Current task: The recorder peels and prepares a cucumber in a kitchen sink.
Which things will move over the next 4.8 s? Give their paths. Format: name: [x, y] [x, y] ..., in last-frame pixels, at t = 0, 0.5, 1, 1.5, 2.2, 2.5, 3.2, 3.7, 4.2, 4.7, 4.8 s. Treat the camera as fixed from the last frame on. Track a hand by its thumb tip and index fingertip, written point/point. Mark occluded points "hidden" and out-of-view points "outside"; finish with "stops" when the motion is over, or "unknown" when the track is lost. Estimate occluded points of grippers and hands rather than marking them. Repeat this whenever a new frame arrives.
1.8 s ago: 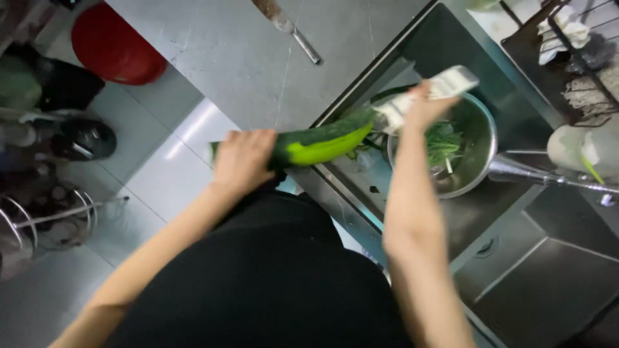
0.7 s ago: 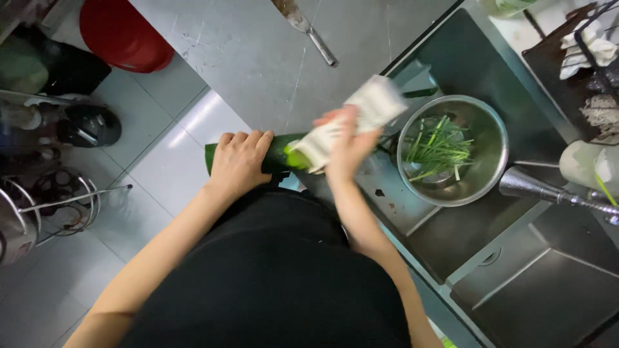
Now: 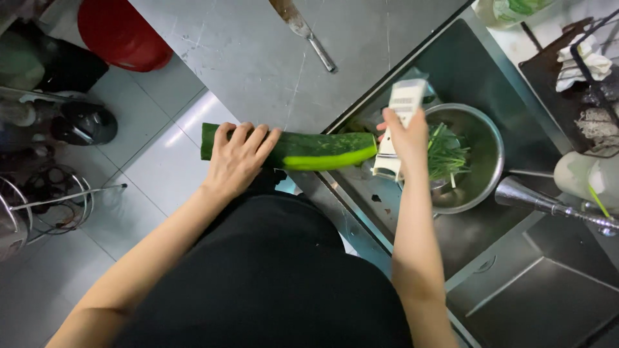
large green cucumber: [289, 150] [294, 157] [289, 158] [276, 160] [283, 153] [286, 156] [285, 159] [289, 155] [279, 160] [291, 158] [294, 157]
white peeler-grater: [399, 130] [351, 129] [345, 131] [470, 109] [443, 119] [372, 116] [401, 112] [442, 98] [335, 139] [411, 121] [442, 115]
left hand: [264, 155]/[282, 128] [272, 165]/[277, 135] [271, 178]/[279, 138] [241, 180]/[248, 141] [250, 180]/[257, 121] [260, 177]/[258, 144] [257, 183]/[260, 149] [263, 186]/[257, 140] [267, 184]/[256, 153] [266, 182]/[256, 155] [261, 184]/[255, 151]
right hand: [388, 111]/[398, 108] [358, 115]/[363, 115] [353, 113]/[368, 111] [472, 96]/[501, 98] [423, 113]/[449, 102] [363, 101]/[387, 88] [408, 93]/[426, 96] [436, 80]/[472, 72] [341, 116]/[359, 114] [423, 100]/[448, 106] [450, 101]/[480, 111]

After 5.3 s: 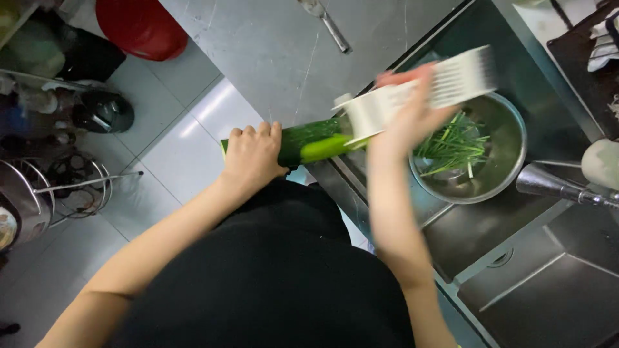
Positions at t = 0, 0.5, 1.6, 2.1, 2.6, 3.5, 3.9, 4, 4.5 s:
large green cucumber: [305, 143] [305, 145] [301, 146] [303, 147] [305, 149] [298, 153] [286, 160] [289, 161] [311, 151]
white peeler-grater: [416, 94] [399, 112] [484, 131] [418, 160] [418, 135] [472, 112] [336, 124] [338, 124] [448, 104]
left hand: [283, 170]/[273, 134] [281, 172]/[273, 138] [276, 176]/[271, 128] [275, 178]/[263, 144] [281, 176]/[270, 149] [270, 180]/[262, 146] [278, 178]/[266, 151] [278, 178]/[267, 153] [282, 180]/[271, 153]
right hand: [428, 72]/[447, 71] [405, 91]/[428, 94] [453, 118]/[491, 107] [407, 147]/[426, 146] [426, 115]/[426, 117] [471, 95]/[512, 90] [347, 102]/[370, 96] [347, 100]/[370, 95] [467, 85]/[503, 93]

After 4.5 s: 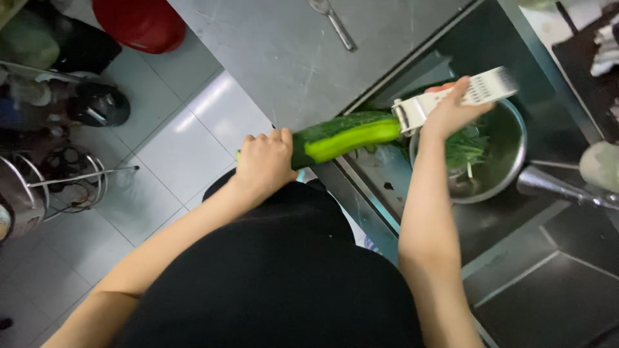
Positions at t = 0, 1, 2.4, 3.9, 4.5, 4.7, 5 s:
large green cucumber: [319, 142] [311, 137] [306, 140] [308, 145] [297, 132] [293, 143] [310, 131]
white peeler-grater: [455, 100] [429, 131] [487, 121] [434, 143] [361, 108] [343, 105] [401, 97]
left hand: [289, 170]/[279, 143] [282, 173]/[268, 142] [274, 169]/[266, 135] [274, 175]/[263, 137] [286, 156]/[275, 122] [285, 160]/[274, 126] [287, 160]/[275, 131]
right hand: [475, 81]/[509, 91] [431, 115]/[439, 112] [486, 101]/[524, 103] [415, 128]/[435, 120] [361, 87]/[379, 69] [344, 76]/[364, 74] [413, 69]/[430, 69]

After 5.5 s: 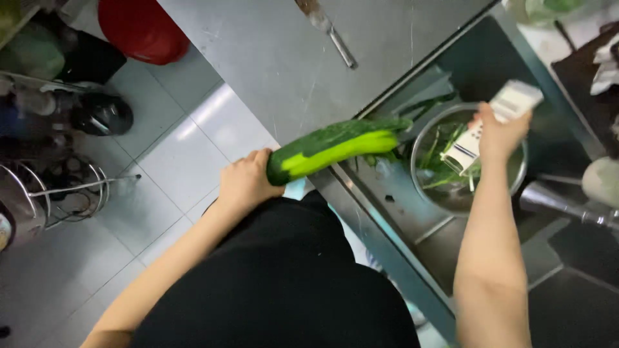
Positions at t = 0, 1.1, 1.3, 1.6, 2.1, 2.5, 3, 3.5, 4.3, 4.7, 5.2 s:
large green cucumber: [315, 150] [314, 139] [285, 133] [289, 123] [298, 132] [304, 150] [317, 142] [324, 144] [321, 152] [318, 150] [301, 157]
white peeler-grater: [491, 128] [434, 114] [486, 107] [421, 91] [471, 104] [368, 123] [385, 108] [465, 116] [431, 110] [447, 135] [367, 130]
left hand: [280, 182]/[269, 148] [280, 176]/[269, 142] [258, 173]/[241, 140] [259, 165]/[242, 132] [263, 173]/[253, 126] [295, 172]/[290, 137] [298, 173]/[289, 138] [291, 183]/[281, 148] [287, 186]/[277, 151] [283, 190]/[275, 153] [284, 191]/[275, 154]
right hand: [475, 101]/[499, 95] [457, 90]/[478, 97] [487, 78]/[514, 78] [442, 64]/[441, 72] [491, 78]/[494, 84] [375, 95]/[391, 97] [404, 85]/[426, 87] [473, 95]/[495, 98] [444, 90]/[472, 93] [456, 109]/[482, 108] [372, 102]/[395, 98]

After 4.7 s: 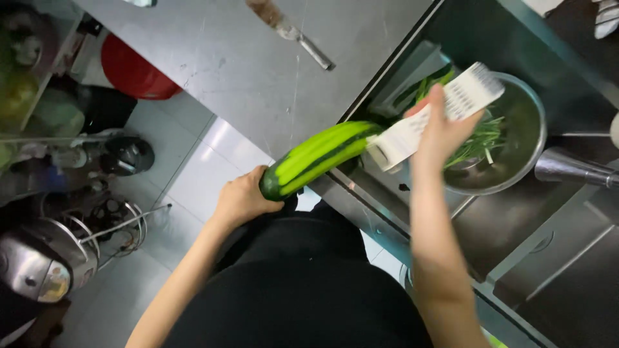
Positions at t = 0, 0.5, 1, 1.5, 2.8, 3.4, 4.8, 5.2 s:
large green cucumber: [309, 159] [294, 170] [304, 157] [307, 146] [305, 151] [299, 146] [298, 143] [293, 146]
white peeler-grater: [435, 117] [347, 131] [451, 121] [425, 114] [439, 89] [476, 86] [436, 124] [383, 147]
left hand: [281, 205]/[268, 171] [282, 206]/[269, 171] [274, 204]/[265, 168] [274, 189]/[264, 154] [274, 184]/[261, 150] [271, 187]/[258, 152] [259, 182]/[249, 148] [259, 184]/[249, 151]
right hand: [437, 88]/[468, 80] [344, 103]/[369, 93] [452, 93]/[485, 86] [441, 90]/[462, 93] [446, 57]/[466, 58] [479, 55]/[513, 62] [426, 112]/[431, 111] [378, 142]/[385, 134]

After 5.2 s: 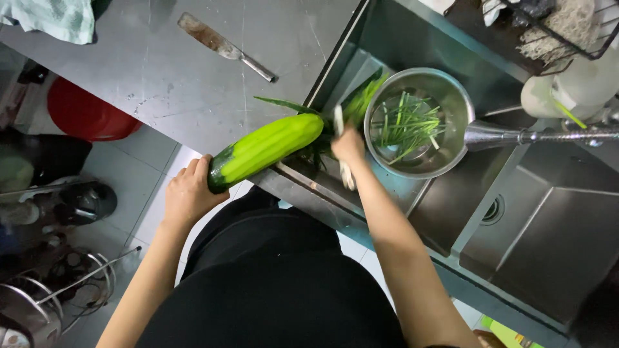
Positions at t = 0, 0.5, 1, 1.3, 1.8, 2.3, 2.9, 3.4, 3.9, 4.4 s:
large green cucumber: [253, 152] [252, 157] [311, 95] [324, 84] [258, 116] [269, 104] [269, 139] [227, 159] [239, 160] [229, 169]
white peeler-grater: [343, 147] [380, 148] [365, 149] [347, 138] [283, 160] [355, 132] [333, 81] [413, 75] [301, 100] [380, 67]
left hand: [224, 192]/[210, 161] [216, 159]/[225, 140] [264, 51]/[313, 49] [306, 175]/[287, 104] [266, 165]/[233, 117] [266, 149]/[243, 102] [268, 164]/[264, 115] [219, 194]/[219, 142] [245, 189]/[230, 135] [228, 201]/[216, 150]
right hand: [338, 142]/[343, 135] [353, 146]/[361, 122] [321, 165]/[333, 106] [325, 122]/[332, 95] [262, 140]/[272, 121] [352, 115]/[359, 104] [333, 57]/[341, 57] [410, 56]/[431, 54] [299, 70]/[313, 67] [372, 47]/[392, 40]

